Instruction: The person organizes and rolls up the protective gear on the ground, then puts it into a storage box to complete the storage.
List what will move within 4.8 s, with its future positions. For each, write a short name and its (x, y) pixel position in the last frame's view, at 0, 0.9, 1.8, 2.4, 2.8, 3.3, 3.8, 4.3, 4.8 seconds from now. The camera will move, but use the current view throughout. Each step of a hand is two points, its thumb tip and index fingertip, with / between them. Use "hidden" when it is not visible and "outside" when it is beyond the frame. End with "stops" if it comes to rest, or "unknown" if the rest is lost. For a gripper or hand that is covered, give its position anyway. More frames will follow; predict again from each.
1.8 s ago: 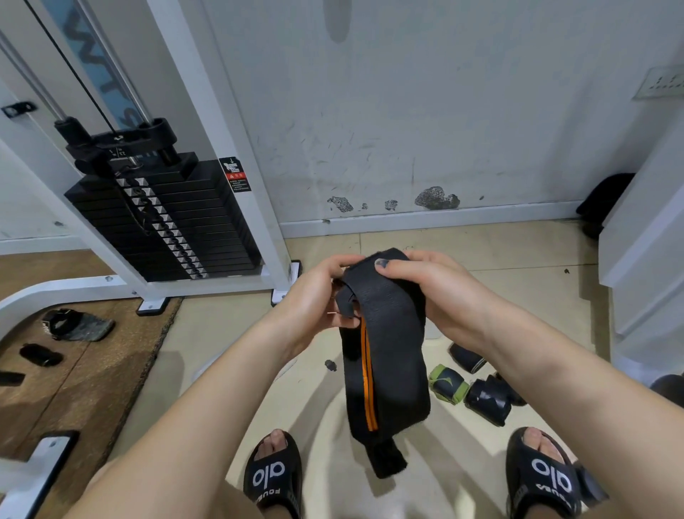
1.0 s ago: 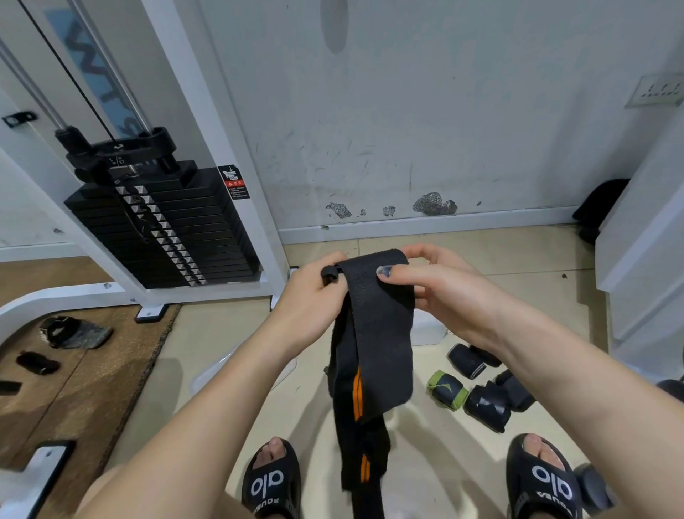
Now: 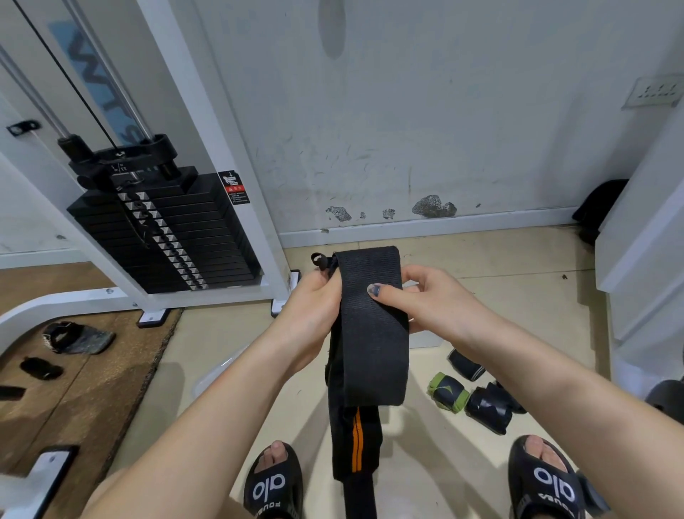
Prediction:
black wrist wrap with orange stripes: (370, 337) (373, 344) (378, 337) (382, 331) (384, 340) (370, 332) (376, 336) (375, 339) (368, 336)
left hand: (356, 260)/(377, 274) (341, 248)/(368, 261) (356, 260)/(365, 262) (351, 254)/(373, 241) (357, 269)/(372, 266) (353, 274)/(368, 266) (356, 276)/(366, 267) (355, 260)/(379, 255) (354, 265)/(370, 259)
right hand: (371, 286)/(373, 288) (364, 279)/(370, 284) (371, 257)/(377, 266) (383, 255)/(379, 255) (381, 261)/(376, 258) (375, 255)/(371, 263) (364, 274)/(375, 266) (370, 266)/(379, 273) (370, 264)/(370, 254)

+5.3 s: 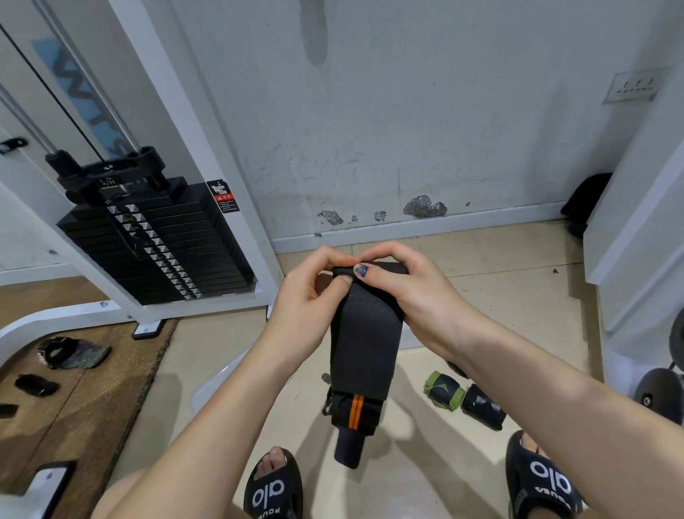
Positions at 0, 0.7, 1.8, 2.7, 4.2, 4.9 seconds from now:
left hand: (347, 275)/(360, 268) (342, 271)/(350, 260) (347, 266)/(354, 247) (341, 279)/(341, 265) (370, 286)/(372, 273) (349, 264)/(350, 249)
right hand: (357, 269)/(357, 263) (356, 269)/(364, 250) (359, 263)/(362, 256) (366, 249)/(359, 256) (391, 233)/(370, 248) (370, 253)/(362, 255)

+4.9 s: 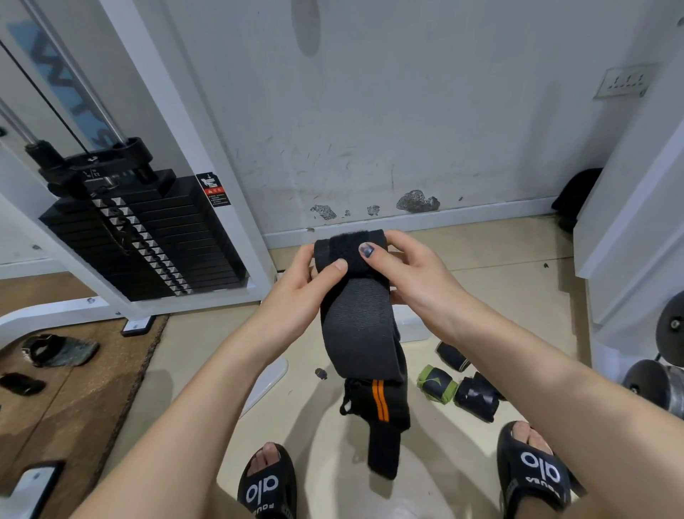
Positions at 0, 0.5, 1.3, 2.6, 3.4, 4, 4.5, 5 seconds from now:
black wrist wrap with orange stripes: (359, 319) (348, 314) (349, 304) (354, 314) (350, 312) (352, 308) (343, 298) (351, 297)
left hand: (343, 259)/(345, 243) (327, 249)/(342, 248) (340, 242)/(349, 249) (345, 242)/(354, 245) (339, 244)/(354, 248) (347, 251)/(341, 245) (330, 238)/(356, 249) (345, 262)/(345, 255)
right hand: (365, 247)/(357, 249) (355, 268)/(351, 242) (353, 268)/(351, 247) (352, 263)/(358, 242) (347, 279)/(354, 240) (351, 250)/(345, 248) (346, 269)/(347, 245) (356, 244)/(344, 254)

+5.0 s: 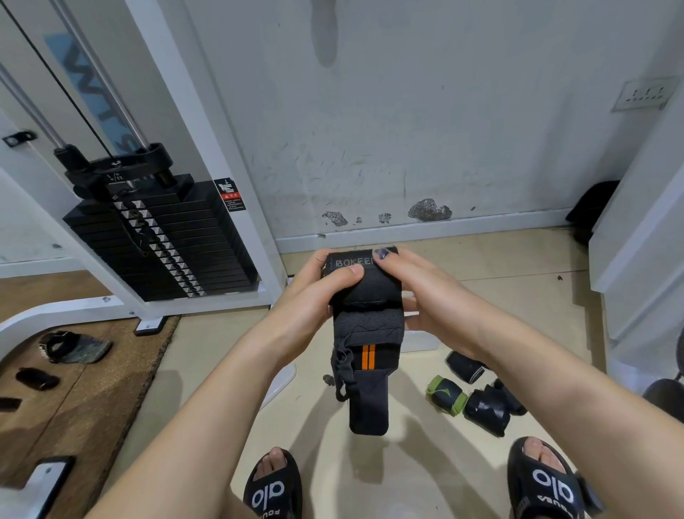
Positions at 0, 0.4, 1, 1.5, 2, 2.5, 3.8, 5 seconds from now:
black wrist wrap with orange stripes: (366, 305) (370, 303) (362, 304) (366, 297) (366, 290) (375, 283) (369, 273) (358, 281)
left hand: (361, 270)/(360, 263) (370, 277)/(360, 251) (354, 257)/(360, 255) (362, 273)/(359, 251) (346, 242)/(367, 256) (353, 305)/(358, 273) (372, 301)/(361, 261) (353, 257)/(355, 259)
right hand: (373, 253)/(360, 262) (376, 270)/(366, 253) (371, 286)/(367, 228) (372, 256)/(362, 255) (368, 264)/(365, 245) (388, 241)/(378, 250) (379, 254)/(374, 245) (364, 304)/(372, 242)

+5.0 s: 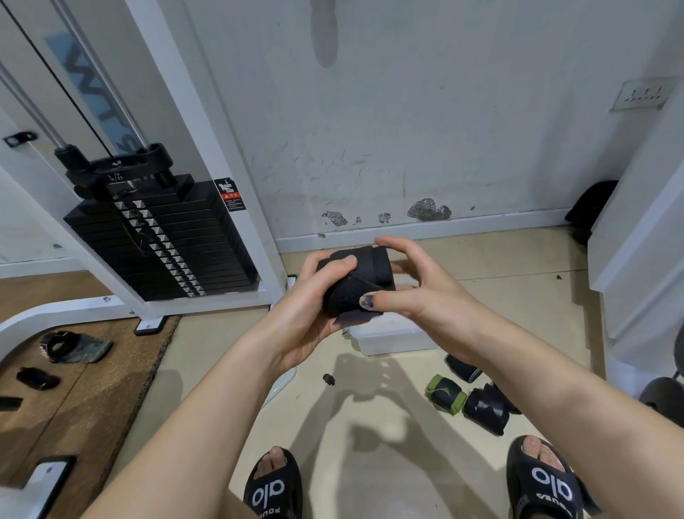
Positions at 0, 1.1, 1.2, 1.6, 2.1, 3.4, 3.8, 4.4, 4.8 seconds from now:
black wrist wrap with orange stripes: (357, 280) (368, 296) (357, 287) (388, 306) (413, 322) (430, 308) (415, 308) (416, 317) (422, 348)
green and black rolled wrap: (446, 394) (446, 394) (446, 394) (446, 394) (446, 394) (442, 370) (397, 327) (383, 321) (382, 336)
clear storage box with blue latches: (391, 330) (391, 330) (391, 330) (391, 330) (391, 330) (391, 330) (391, 330) (400, 283) (397, 315)
left hand: (352, 256)/(354, 258) (386, 291)/(359, 274) (369, 275)/(352, 269) (398, 285)/(391, 284) (429, 298)/(417, 302) (434, 383)/(438, 361) (397, 347)/(391, 327) (386, 338)/(372, 324) (380, 353)/(371, 337)
right hand: (363, 303)/(371, 241) (393, 282)/(385, 233) (383, 322)/(364, 251) (392, 302)/(380, 278) (425, 301)/(410, 294) (431, 314)/(433, 294) (415, 308)/(420, 299) (414, 314)/(419, 308) (416, 338)/(423, 331)

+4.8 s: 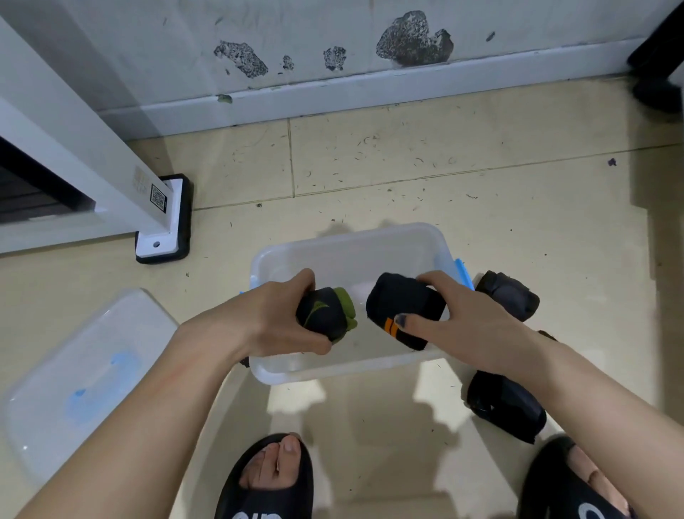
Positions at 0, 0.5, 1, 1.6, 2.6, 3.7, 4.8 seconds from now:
black wrist wrap with orange stripes: (404, 308) (377, 296) (385, 288) hidden (379, 296) stops
green and black rolled wrap: (327, 312) (330, 304) (327, 298) (315, 299) stops
large glossy black rolled wrap: (506, 406) (506, 406) (506, 406) (506, 406) (553, 419) (327, 348) (323, 343)
black rolled wrap: (546, 338) (546, 338) (546, 338) (546, 338) (565, 347) (394, 334) (396, 328)
left hand: (323, 344)/(305, 309) (316, 307)/(310, 286) (290, 332)/(301, 310) (432, 305)/(440, 279) (537, 448)/(541, 401) (322, 352)/(320, 316) (479, 317)/(479, 305)
right hand: (398, 313)/(410, 291) (411, 310)/(391, 277) (425, 310)/(398, 282) (520, 268)/(516, 238) (569, 367)/(577, 331) (404, 327)/(394, 311) (522, 326)/(518, 294)

